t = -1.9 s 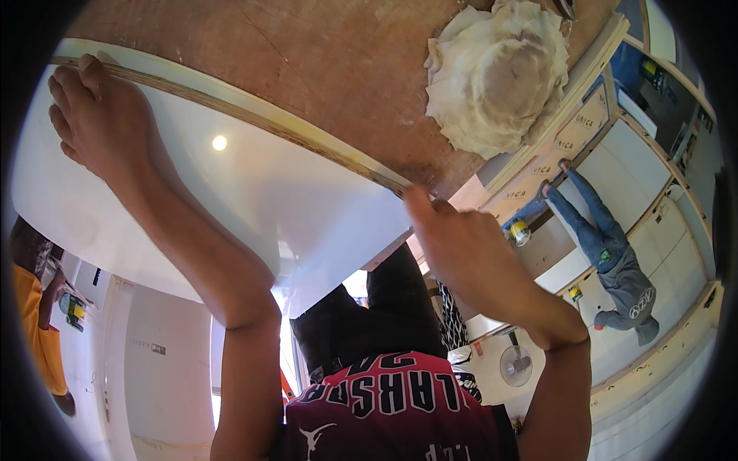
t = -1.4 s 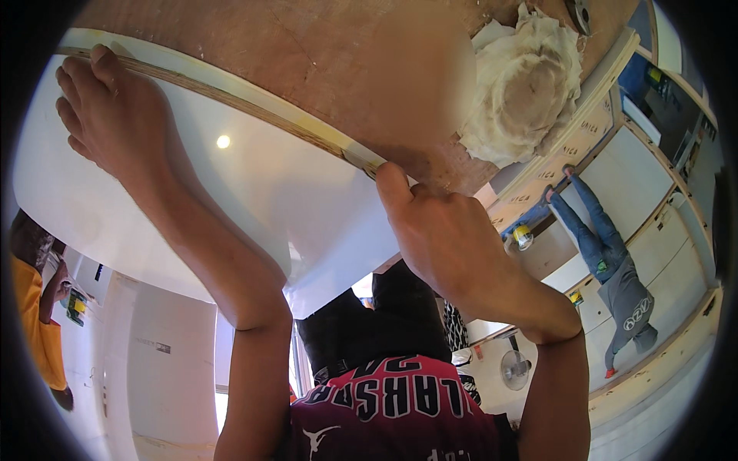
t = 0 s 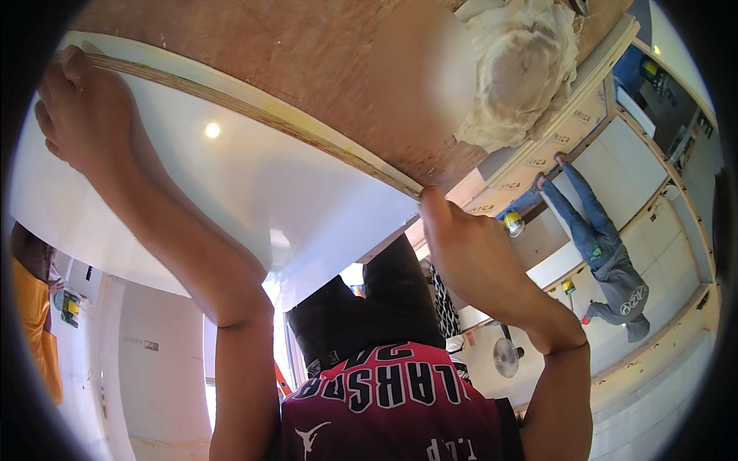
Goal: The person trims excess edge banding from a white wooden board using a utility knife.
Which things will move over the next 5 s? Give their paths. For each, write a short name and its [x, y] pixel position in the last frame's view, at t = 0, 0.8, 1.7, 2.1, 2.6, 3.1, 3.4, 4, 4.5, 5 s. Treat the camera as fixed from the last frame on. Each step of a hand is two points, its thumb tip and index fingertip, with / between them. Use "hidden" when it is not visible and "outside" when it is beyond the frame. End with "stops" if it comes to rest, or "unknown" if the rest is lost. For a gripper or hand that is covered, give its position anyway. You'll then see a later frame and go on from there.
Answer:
white laminated wooden board: [219, 179] [181, 177] [178, 184] [172, 182] [173, 173] [175, 169] [169, 193] [255, 157] [300, 132] [302, 140]
utility knife: [417, 197] [447, 180] [504, 236] [354, 230] [372, 150] [426, 97] [534, 35] [433, 98] [422, 96] [394, 145]
long strip of excess edge banding: hidden hidden hidden [352, 162] [320, 195] [350, 169] [361, 131] stops
round cloth-covered container: [517, 71] [517, 71] [517, 71] [517, 71] [517, 71] [517, 71] [604, 30] [585, 39] stops
right hand: [431, 230]/[436, 213] [421, 193]/[440, 192] [479, 229]/[496, 207] [337, 245]/[376, 213] [358, 177]/[405, 140] [421, 112]/[449, 82] [521, 51]/[522, 48] [416, 142]/[426, 129] [406, 148]/[424, 137] [377, 196]/[395, 179]

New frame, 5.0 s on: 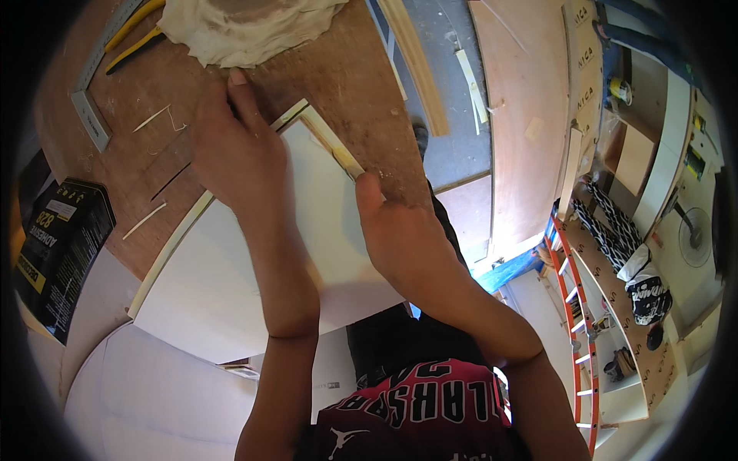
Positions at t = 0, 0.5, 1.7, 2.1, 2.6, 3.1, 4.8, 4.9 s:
white laminated wooden board: [265, 248] [275, 252] [299, 244] [288, 250] [307, 248] [298, 242] hidden [284, 235]
utility knife: [355, 175] [371, 189] [413, 250] [413, 244] [404, 241] [414, 254] [449, 269] [459, 268]
left hand: [239, 72]/[241, 106] [238, 69]/[243, 97] [219, 57]/[194, 62] [190, 52]/[185, 69] [232, 80]/[216, 68] [213, 70]/[194, 49] unknown
right hand: [376, 215]/[377, 195] [391, 225]/[393, 207] [421, 276]/[426, 259] [420, 261]/[426, 239] [424, 269]/[423, 253] [426, 277]/[429, 259] [460, 292]/[462, 278] [460, 288]/[463, 275]

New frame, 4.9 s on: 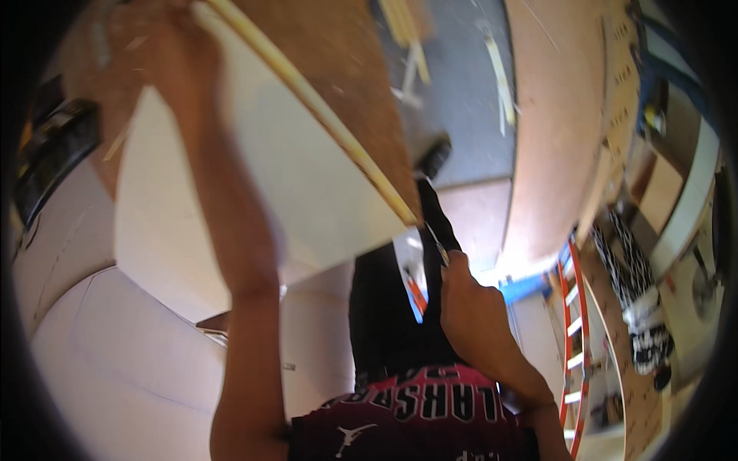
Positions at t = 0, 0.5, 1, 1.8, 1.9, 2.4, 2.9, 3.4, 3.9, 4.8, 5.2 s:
white laminated wooden board: [248, 179] [185, 166] [178, 154] [240, 174] [245, 175] [254, 181] [258, 181] [200, 169] [180, 151] [234, 171] [242, 172]
utility knife: [442, 251] [241, 21] [247, 30] [356, 157] [362, 165] [397, 214] [418, 243] [260, 29] [243, 14] [357, 148] [365, 158]
left hand: [177, 13]/[174, 12] [194, 7]/[204, 29] [197, 9]/[204, 29] [185, 0]/[186, 18] [181, 2]/[181, 16] [174, 3]/[165, 6] [184, 5]/[172, 6] outside/[203, 19] [199, 4]/[206, 22] [191, 0]/[197, 20] [189, 2]/[188, 19]
right hand: [439, 278]/[447, 262] [269, 52]/[271, 31] [273, 67]/[274, 53] [380, 200]/[382, 179] [387, 208]/[390, 189] [414, 248]/[418, 231] [434, 278]/[437, 258] [292, 80]/[294, 53] [268, 52]/[270, 33] [378, 187]/[380, 171] [388, 208]/[389, 188]

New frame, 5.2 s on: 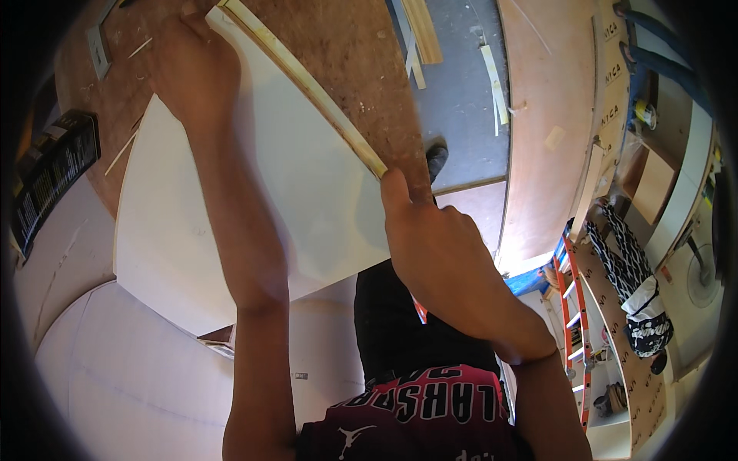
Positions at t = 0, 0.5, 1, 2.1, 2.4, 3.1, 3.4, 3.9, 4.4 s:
white laminated wooden board: [254, 190] [255, 193] [264, 193] [230, 192] [201, 187] [201, 182] [220, 187] [237, 195] [237, 191]
utility knife: [381, 176] [365, 165] [408, 228] [373, 136] [254, 43] [339, 137] [370, 176] [358, 162] [370, 176]
left hand: [192, 12]/[190, 31] [188, 11]/[182, 25] [183, 23]/[176, 31] [192, 13]/[197, 38] [193, 21]/[206, 46] [195, 21]/[205, 45] [193, 20]/[203, 42] [184, 21]/[195, 45] [190, 18]/[200, 43]
right hand: [404, 223]/[405, 205] [392, 210]/[396, 195] [421, 260]/[426, 242] [389, 179]/[395, 158] [292, 77]/[294, 56] [360, 170]/[358, 151] [393, 208]/[391, 189] [382, 202]/[382, 183] [387, 208]/[389, 193]

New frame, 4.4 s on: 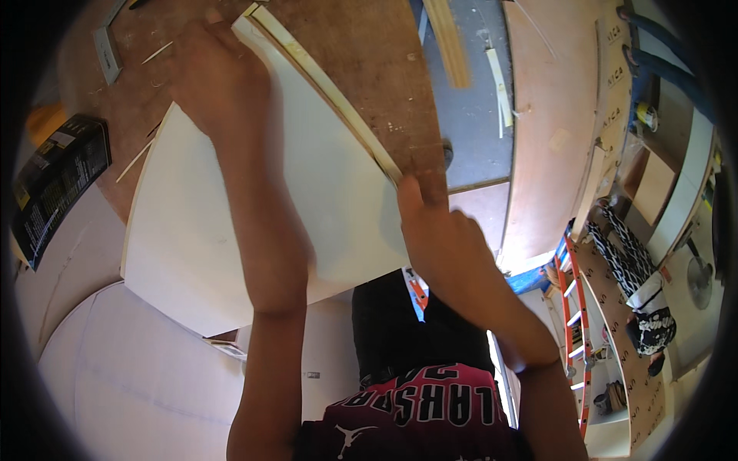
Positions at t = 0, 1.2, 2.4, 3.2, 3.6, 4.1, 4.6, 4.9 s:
white laminated wooden board: [265, 196] [283, 204] [273, 209] [272, 221] [255, 212] [214, 245] [227, 197] [228, 207]
utility knife: [397, 183] [450, 247] [403, 196] [463, 196] [451, 204] [545, 149] [448, 15] [470, 73]
long strip of excess edge banding: [349, 115] [349, 115] [349, 115] [359, 131] [378, 122] hidden [37, 297] [109, 446]
left hand: [219, 16]/[227, 44] [217, 15]/[219, 40] [224, 6]/[219, 19] [227, 6]/[218, 22] [239, 2]/[240, 16] [172, 251]/[162, 255] [232, 274]/[239, 261] [237, 279]/[241, 259]
right hand: [413, 213]/[415, 200] [451, 273]/[462, 252] [420, 231]/[424, 214] [436, 219]/[450, 216] [448, 201]/[454, 194] [532, 152]/[525, 142] [420, 16]/[422, 18] [466, 57]/[468, 47]

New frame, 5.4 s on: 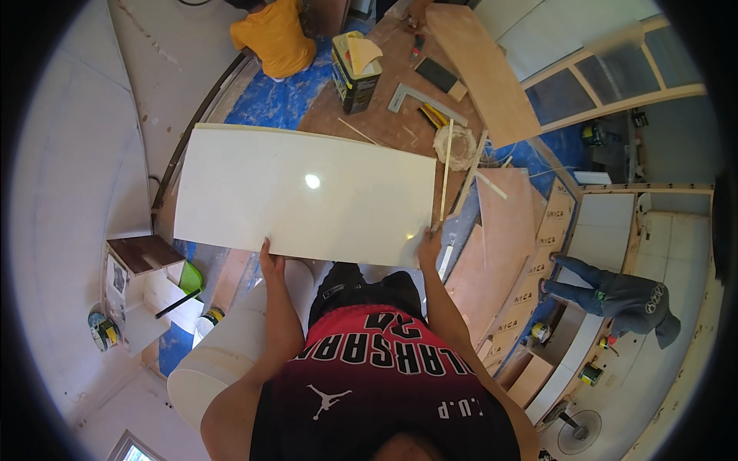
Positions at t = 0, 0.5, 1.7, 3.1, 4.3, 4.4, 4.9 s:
white laminated wooden board: [306, 194] [268, 172] [581, 135] [348, 217] [355, 202] stops
utility knife: [431, 234] [432, 254] [611, 279] [409, 290] [450, 229] [442, 213] [453, 204]
long strip of excess edge banding: [446, 171] [446, 171] [446, 171] [446, 171] [446, 171] [485, 179] hidden
left hand: [265, 236]/[268, 229] [232, 263]/[233, 236] [227, 354]/[212, 241] [345, 168]/[336, 164] [341, 149]/[330, 142] [341, 149]/[331, 142] [352, 155]/[340, 147]
right hand: [427, 227]/[434, 220] [434, 240]/[431, 231] [610, 281]/[620, 254] [404, 283]/[402, 289] [442, 233]/[447, 226] [440, 222]/[447, 215] [450, 209]/[457, 207]

